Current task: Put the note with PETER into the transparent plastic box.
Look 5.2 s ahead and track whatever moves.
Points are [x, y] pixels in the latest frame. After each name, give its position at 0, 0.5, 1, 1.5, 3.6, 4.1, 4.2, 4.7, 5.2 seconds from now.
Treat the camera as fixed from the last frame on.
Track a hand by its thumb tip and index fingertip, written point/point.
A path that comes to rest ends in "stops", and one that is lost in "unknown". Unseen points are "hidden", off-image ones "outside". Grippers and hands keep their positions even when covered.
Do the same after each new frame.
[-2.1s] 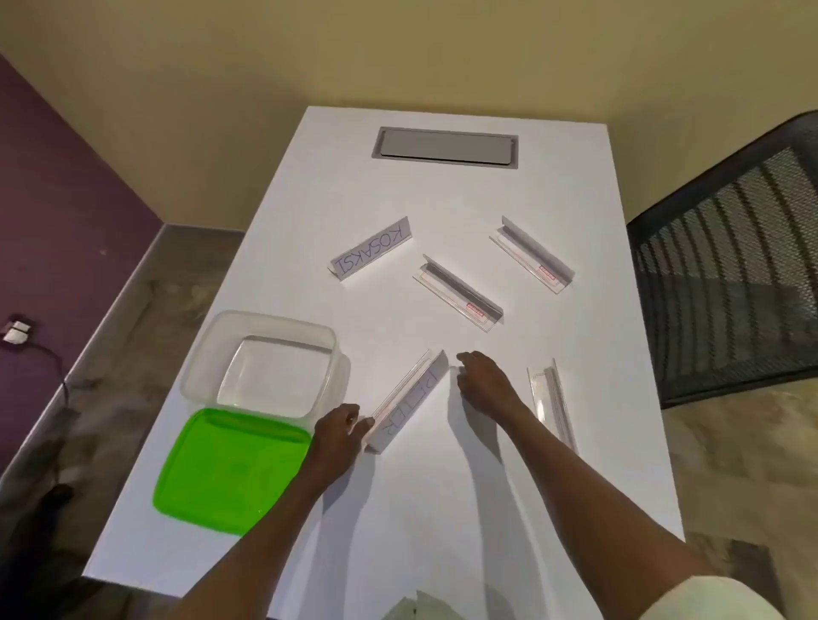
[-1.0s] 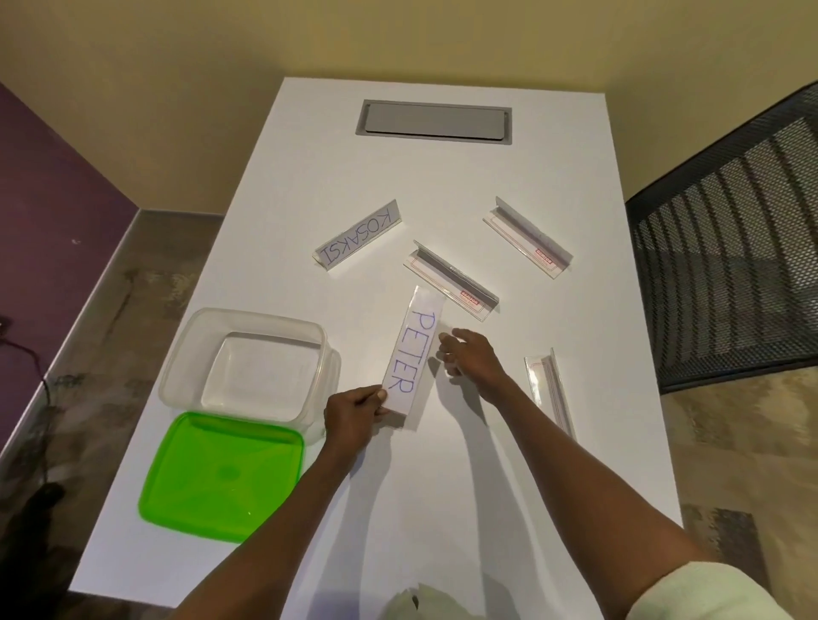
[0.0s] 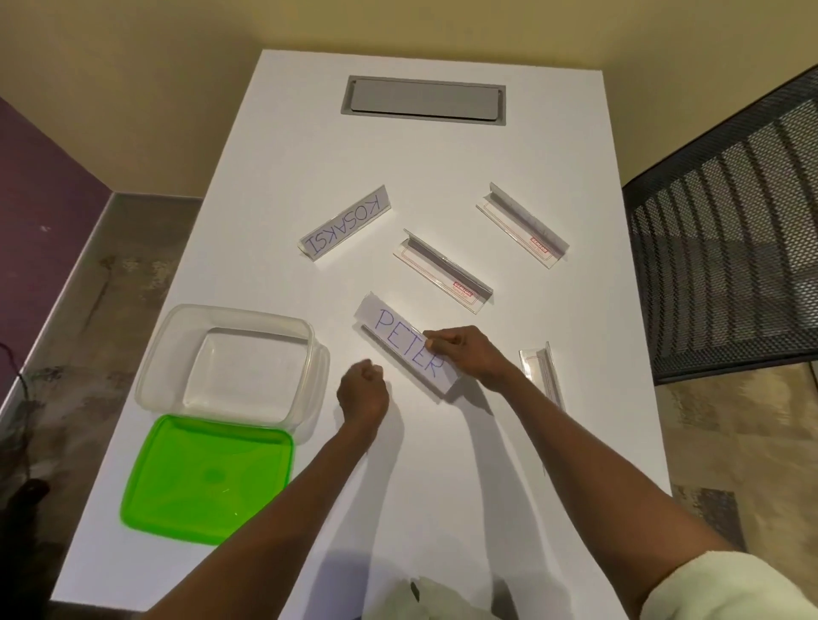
PETER name plate: [408, 345] [420, 347] [415, 343] [417, 345] [417, 338] [374, 336] [357, 340] [249, 368] [208, 382]
left hand: [373, 372]/[380, 371] [359, 345]/[360, 344] [355, 343]/[358, 350] [355, 342]/[354, 352] [350, 324]/[358, 320] [302, 314]/[316, 298] [285, 316]/[301, 299] [169, 342]/[194, 324] [135, 360]/[159, 346]
right hand: [427, 346]/[425, 339] [441, 340]/[435, 332] [435, 342]/[429, 333] [433, 342]/[432, 331] [484, 355]/[478, 334] [441, 338]/[437, 316] [424, 344]/[423, 327] [308, 375]/[312, 360] [259, 393]/[270, 376]

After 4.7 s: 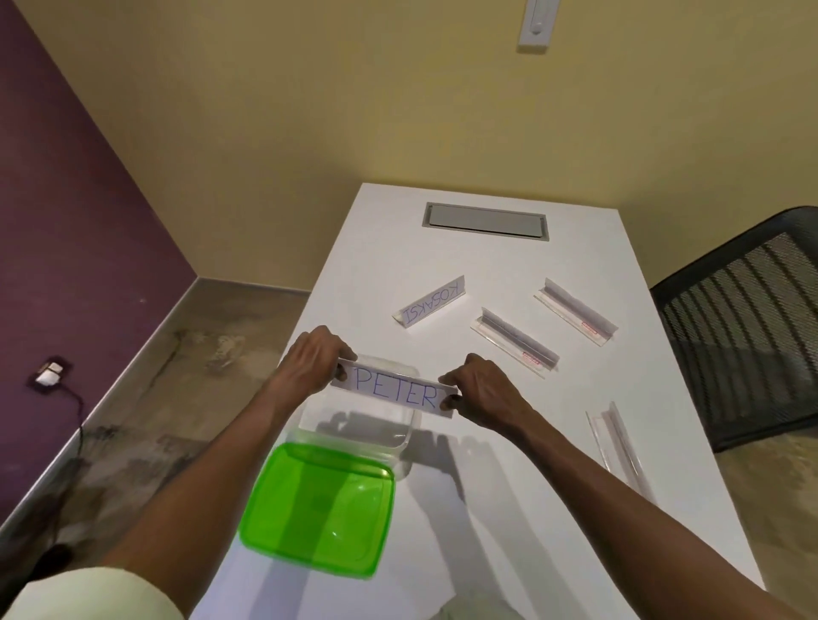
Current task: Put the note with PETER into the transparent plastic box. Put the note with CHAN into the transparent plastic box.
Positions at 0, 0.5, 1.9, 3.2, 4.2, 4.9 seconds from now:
PETER name plate: [394, 389] [348, 404] [348, 428] [365, 428] stops
CHAN name plate: [620, 454] [620, 454] [620, 454] [620, 454] [620, 454] [637, 467]
left hand: [333, 365]/[350, 354] [291, 384]/[307, 375] [308, 392]/[318, 397] [424, 377]/[407, 370] [576, 401]/[576, 401] [619, 399]/[614, 402]
right hand: [443, 395]/[443, 386] [394, 414]/[400, 402] [384, 411]/[382, 418] [481, 405]/[499, 418] [692, 483]/[706, 502] [676, 511]/[679, 520]

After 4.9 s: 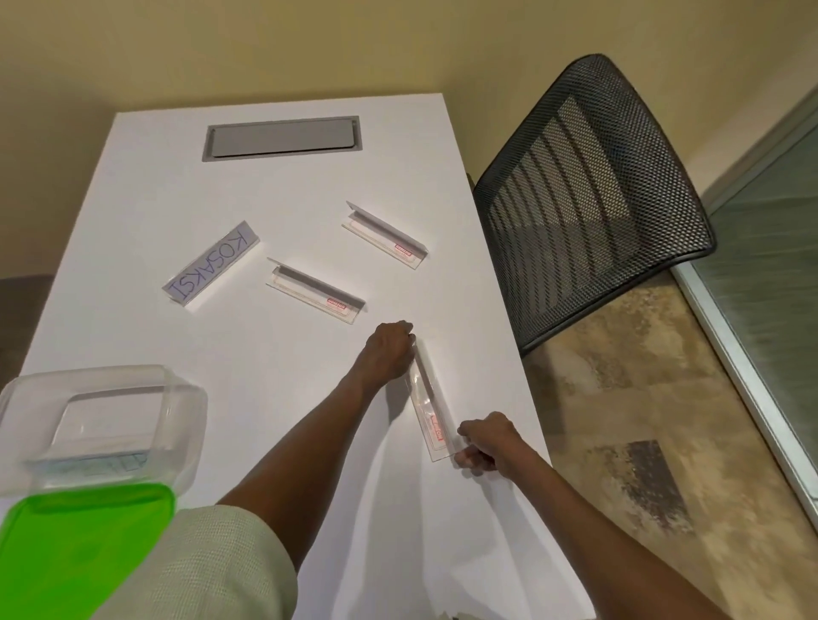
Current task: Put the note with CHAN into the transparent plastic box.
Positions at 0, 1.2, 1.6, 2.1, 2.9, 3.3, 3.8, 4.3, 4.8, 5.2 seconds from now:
CHAN name plate: [433, 401] [417, 369] [409, 372] [414, 384] [415, 390] [417, 389] [416, 389] [418, 388] [381, 382] [300, 386]
left hand: [406, 336]/[408, 338] [364, 342]/[365, 343] [349, 372]/[349, 365] [354, 393]/[354, 390] [341, 398]/[344, 387] [358, 405]/[363, 367] [354, 410]/[362, 392] [362, 382]/[372, 371] [316, 374]/[328, 358] [216, 380]/[236, 357]
right hand: [467, 437]/[470, 446] [460, 419]/[472, 405] [476, 394]/[476, 390] [486, 388]/[480, 391] [497, 405]/[492, 400] [480, 406]/[476, 376] [470, 393]/[465, 378] [475, 387]/[469, 378] [443, 380]/[440, 376] [365, 385]/[365, 366]

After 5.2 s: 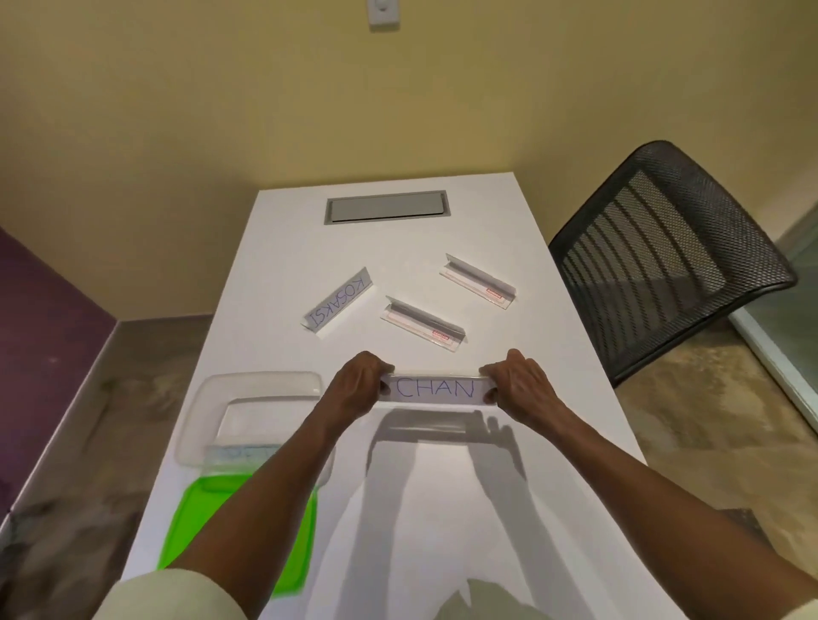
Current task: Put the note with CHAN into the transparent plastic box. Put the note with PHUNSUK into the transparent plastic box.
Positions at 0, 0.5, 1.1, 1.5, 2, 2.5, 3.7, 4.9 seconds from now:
CHAN name plate: [437, 389] [337, 387] [269, 393] [251, 401] [259, 408] [265, 413] [262, 412] [262, 398]
left hand: [373, 379]/[385, 364] [260, 384]/[281, 363] [195, 394]/[217, 376] [189, 399]/[203, 384] [203, 399]/[211, 403] [212, 398]/[223, 406] [212, 396]/[219, 404] [344, 331]/[353, 339]
right hand: [493, 390]/[491, 374] [386, 394]/[391, 377] [312, 398]/[326, 385] [294, 403]/[305, 393] [319, 406]/[307, 408] [315, 412]/[303, 414] [288, 385]/[282, 400] [469, 368]/[474, 360]

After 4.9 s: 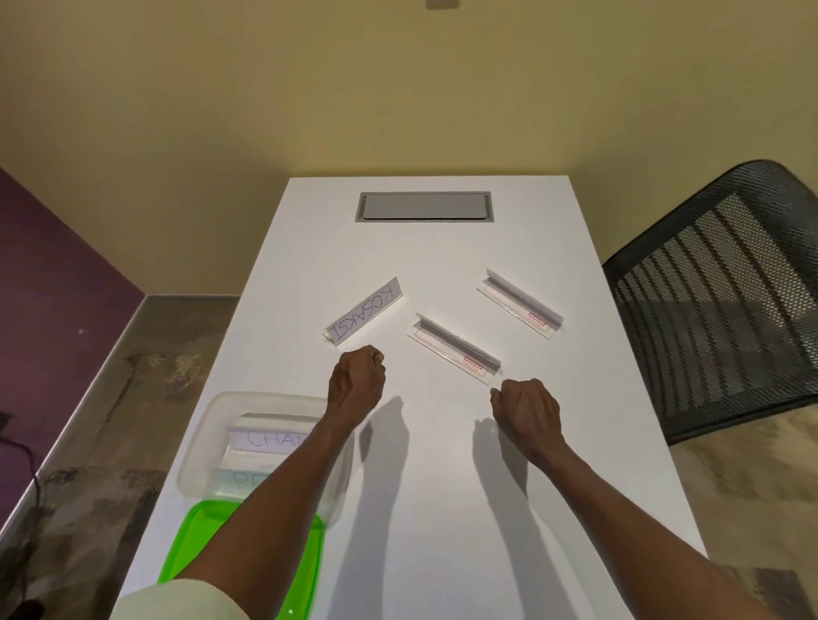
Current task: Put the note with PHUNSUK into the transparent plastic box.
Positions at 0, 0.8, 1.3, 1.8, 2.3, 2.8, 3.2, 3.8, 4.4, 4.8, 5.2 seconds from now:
left hand: [369, 362]/[378, 371] [415, 302]/[420, 309] [419, 307]/[415, 320] [407, 324]/[406, 326] [406, 347]/[403, 346] [408, 367]/[407, 367] [399, 370]/[401, 364] [401, 367]/[407, 338] [404, 349]/[410, 340] [403, 344]/[412, 338] [398, 347]/[404, 343]
right hand: [507, 417]/[515, 413] [512, 362]/[515, 376] [508, 362]/[507, 372] [504, 363]/[505, 364] [514, 360]/[514, 356] [513, 371]/[513, 375] [518, 370]/[517, 374] [509, 375]/[500, 342] [505, 370]/[497, 345] [507, 364]/[498, 347] [509, 375]/[502, 354]

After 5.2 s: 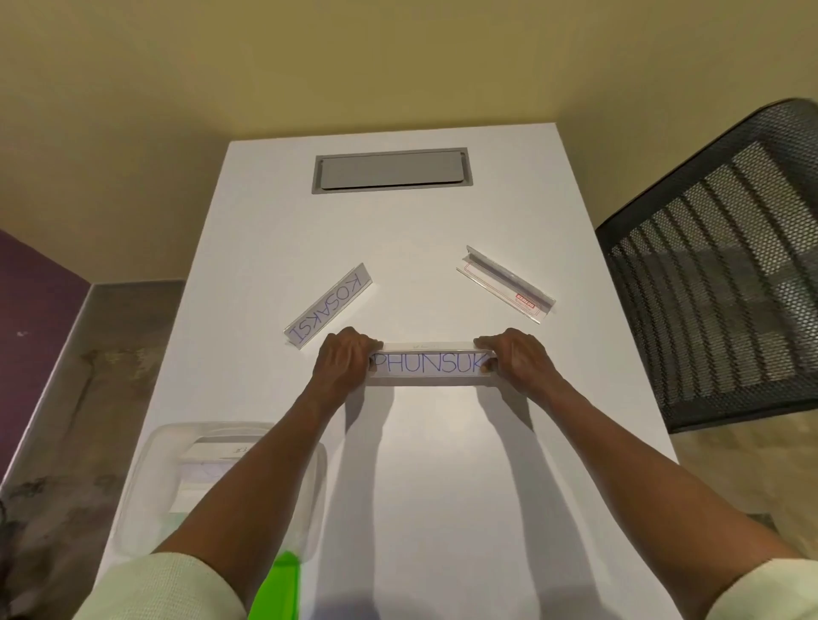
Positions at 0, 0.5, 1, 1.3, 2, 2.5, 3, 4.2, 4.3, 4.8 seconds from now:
PHUNSUK name plate: [429, 362] [409, 385] [362, 444] [312, 482] [221, 526] [186, 523] [196, 524] [211, 528] stops
left hand: [367, 354]/[374, 347] [333, 382]/[343, 368] [273, 451]/[282, 423] [208, 482]/[232, 452] [120, 530]/[141, 498] [101, 526]/[112, 486] [127, 517]/[138, 487] [133, 521]/[143, 516] [137, 507]/[152, 503] [142, 502]/[157, 503]
right hand: [497, 375]/[488, 351] [481, 393]/[476, 363] [448, 452]/[444, 419] [394, 474]/[386, 437] [302, 532]/[299, 489] [255, 533]/[268, 495] [271, 521]/[273, 504] [271, 493]/[270, 488] stops

